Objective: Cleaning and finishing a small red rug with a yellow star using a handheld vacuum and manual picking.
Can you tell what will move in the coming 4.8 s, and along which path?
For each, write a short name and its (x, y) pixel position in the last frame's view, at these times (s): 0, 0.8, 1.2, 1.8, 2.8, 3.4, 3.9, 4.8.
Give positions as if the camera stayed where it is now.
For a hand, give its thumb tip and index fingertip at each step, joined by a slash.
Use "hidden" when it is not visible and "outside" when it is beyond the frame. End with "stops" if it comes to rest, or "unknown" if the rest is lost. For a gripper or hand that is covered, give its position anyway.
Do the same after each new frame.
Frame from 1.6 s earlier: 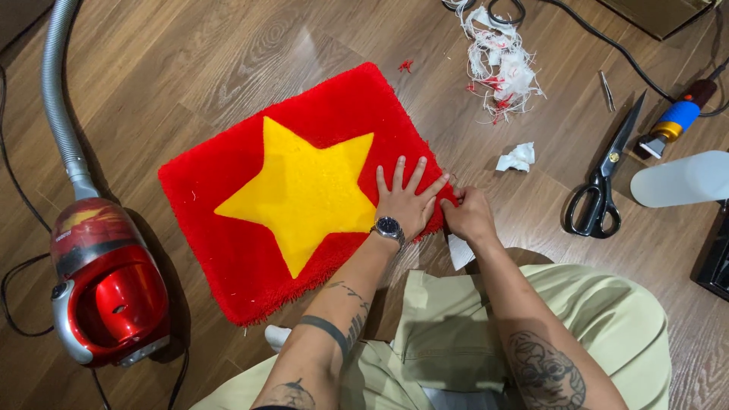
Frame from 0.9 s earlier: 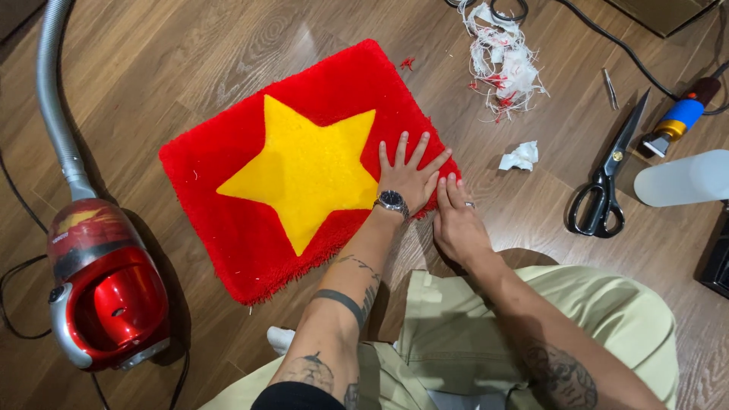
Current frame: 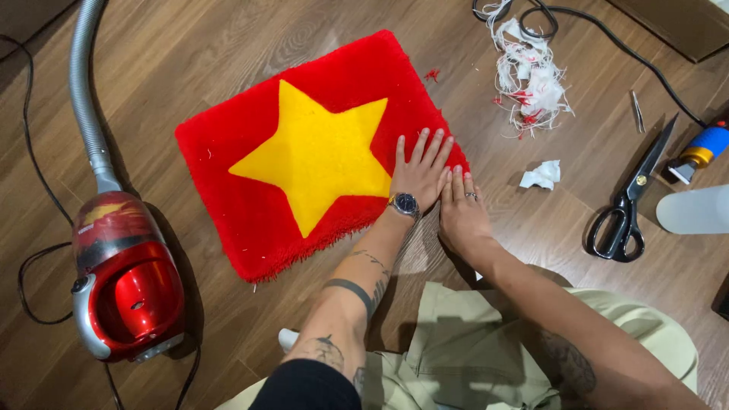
left hand: (448, 169)/(453, 140) (429, 182)/(426, 150) (408, 197)/(391, 164) (366, 220)/(352, 180) (255, 213)/(242, 184) (265, 235)/(245, 201) (273, 272)/(265, 240) (250, 242)/(230, 214)
right hand: (446, 210)/(449, 174) (446, 198)/(435, 157) (431, 202)/(418, 154) (371, 221)/(356, 185) (314, 254)/(324, 213) (323, 260)/(326, 217) (324, 259)/(339, 238) (183, 190)/(180, 162)

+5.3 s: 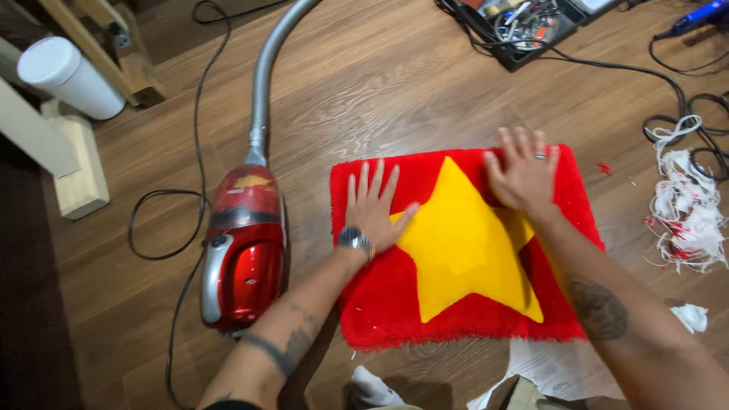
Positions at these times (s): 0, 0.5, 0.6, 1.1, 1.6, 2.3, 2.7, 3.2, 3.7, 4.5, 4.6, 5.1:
red handheld vacuum with grey hose: (245, 248) (245, 248) (245, 248) (245, 248) (245, 248) (245, 248) (245, 248) (245, 248) (245, 248) (256, 294) (257, 294) (242, 343)
left hand: (414, 204)/(396, 170) (419, 171)/(405, 141) (419, 175)/(404, 147) (416, 175)/(401, 146) (461, 187)/(466, 166) (583, 300)/(583, 305) (608, 397)/(573, 364) (325, 339)/(320, 321) (298, 47)/(310, 61) (234, 291)/(208, 325) (231, 289)/(210, 325) (175, 399)/outside
right hand: (488, 158)/(502, 131) (506, 149)/(518, 130) (507, 155)/(520, 137) (557, 144)/(561, 125) (662, 229)/(656, 212) (723, 353)/(711, 342) outside (704, 329)/(685, 303) (413, 138)/(411, 131) (332, 111)/(334, 111) (329, 117)/(331, 117) outside/(317, 12)

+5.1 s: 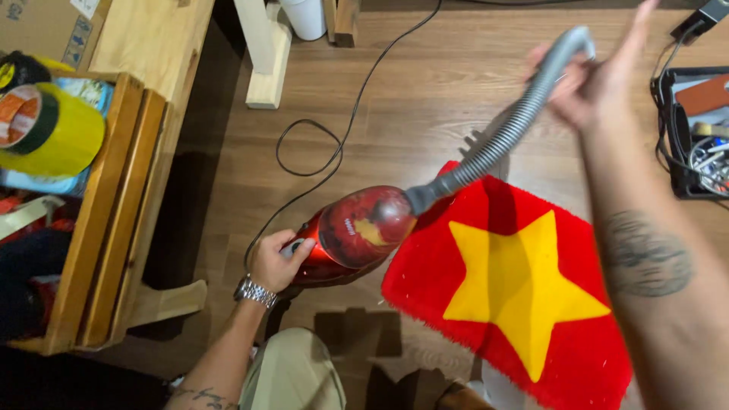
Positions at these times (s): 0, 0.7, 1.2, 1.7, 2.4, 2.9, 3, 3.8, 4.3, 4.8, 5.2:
red handheld vacuum with grey hose: (342, 237) (310, 277) (298, 291) (301, 278) (292, 259) (292, 265) (293, 264) (301, 280) stops
red rug with yellow star: (519, 287) (519, 287) (519, 287) (519, 287) (519, 287) (508, 267) (511, 266) (510, 271) (518, 272) stops
left hand: (309, 243)/(291, 255) (288, 297)/(260, 285) (286, 297)/(268, 279) (284, 292)/(269, 274) (390, 284)/(413, 243) (409, 271)/(405, 216) (409, 270)/(402, 214) (410, 279)/(417, 210) (417, 281)/(440, 220) (451, 258)/(457, 208) (463, 247)/(457, 196)
right hand: (645, 18)/(553, 38) (474, 269)/(462, 249) (386, 320)/(407, 330) (411, 299)/(423, 314) (431, 285)/(434, 279) (433, 261)/(440, 255) (428, 255)/(432, 248) (460, 220)/(460, 212) (481, 193)/(488, 189) (500, 191)/(501, 187) (501, 180)/(503, 178)

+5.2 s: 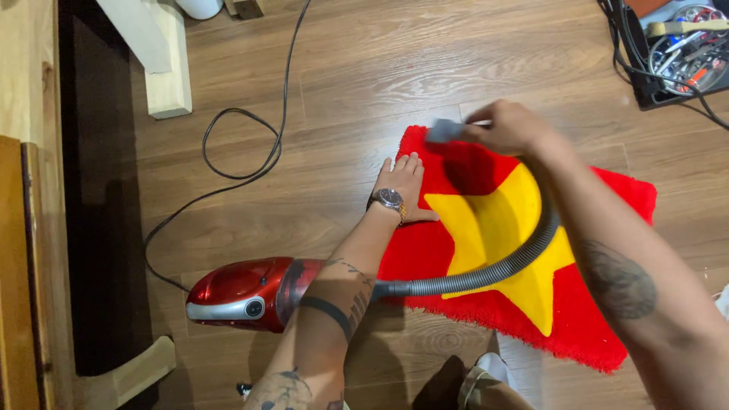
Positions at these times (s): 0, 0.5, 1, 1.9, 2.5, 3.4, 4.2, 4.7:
red handheld vacuum with grey hose: (268, 294) (277, 293) (290, 293) (299, 292) (312, 294) (310, 291) (306, 293) (315, 299)
red rug with yellow star: (507, 243) (511, 240) (497, 200) stops
left hand: (437, 222)/(419, 162) (426, 242)/(415, 164) (425, 248)/(419, 162) (419, 254)/(414, 169) (417, 245)/(395, 163) (441, 256)/(423, 175) (515, 285)/(502, 211) (512, 276)/(499, 211)
right hand: (465, 135)/(468, 130) (536, 143)/(543, 141) (522, 184)/(519, 178) (512, 210)/(546, 214) (570, 203)/(575, 206) (587, 268)/(605, 290) (594, 304)/(601, 314) (639, 285)/(636, 284)

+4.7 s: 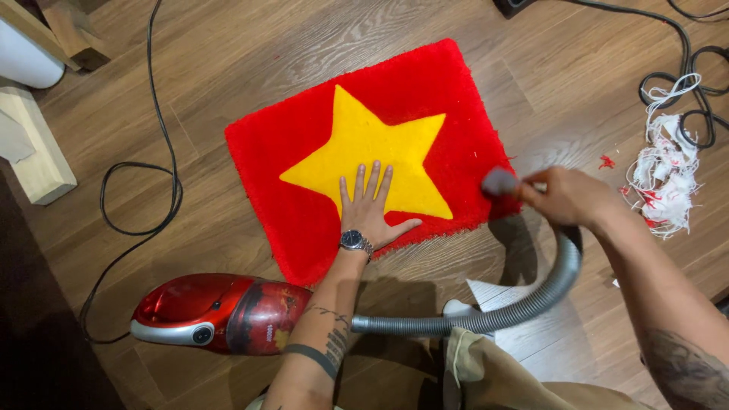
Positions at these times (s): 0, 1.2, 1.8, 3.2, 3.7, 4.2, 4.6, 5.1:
red handheld vacuum with grey hose: (223, 314) (245, 317) (253, 314) (253, 300) stops
left hand: (420, 224)/(389, 168) (415, 222)/(387, 170) (471, 225)/(433, 162) (468, 221)/(437, 161) (470, 224)/(432, 161) (468, 223)/(430, 160) (467, 224)/(430, 161) (451, 203)/(411, 152)
right hand: (513, 190)/(518, 191) (569, 210)/(576, 230) (549, 209)/(540, 209) (509, 188)/(508, 176) (536, 198)/(532, 187) (550, 239)/(543, 225) (561, 232)/(562, 226) (574, 200)/(569, 192)

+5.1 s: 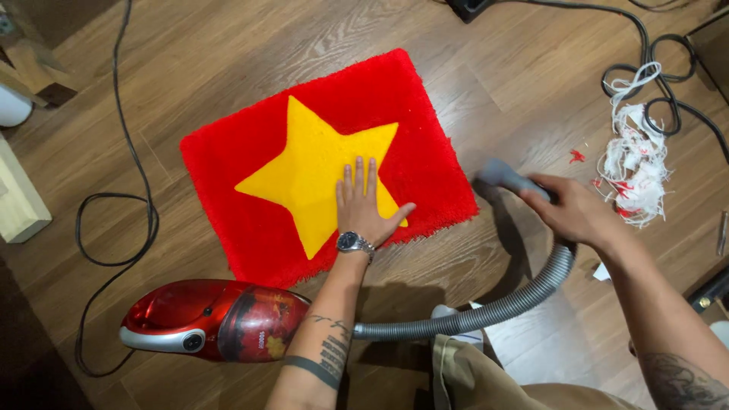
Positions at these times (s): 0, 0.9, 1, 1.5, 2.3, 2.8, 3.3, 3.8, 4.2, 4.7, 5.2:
red handheld vacuum with grey hose: (216, 320) (204, 314) (200, 312) (198, 312) (186, 300) (185, 302) (195, 306) (196, 310) (191, 311) (184, 311) (199, 319)
left hand: (414, 207)/(371, 160) (361, 202)/(311, 153) (361, 201)/(312, 152) (358, 199)/(308, 155) (287, 179)/(233, 145) (289, 177)/(234, 145) (287, 175)/(235, 144) (288, 177)/(237, 147) (321, 168)/(260, 127) (340, 159)/(287, 116) (340, 159)/(289, 118)
right hand: (524, 197)/(522, 190) (408, 108)/(412, 96) (380, 125)/(380, 115) (338, 111)/(344, 104) (292, 92)/(306, 92) (264, 94)/(274, 86) (280, 95)/(294, 92) (298, 66)/(319, 68) (300, 60)/(316, 59) (341, 95)/(363, 92) (419, 68)/(442, 75)

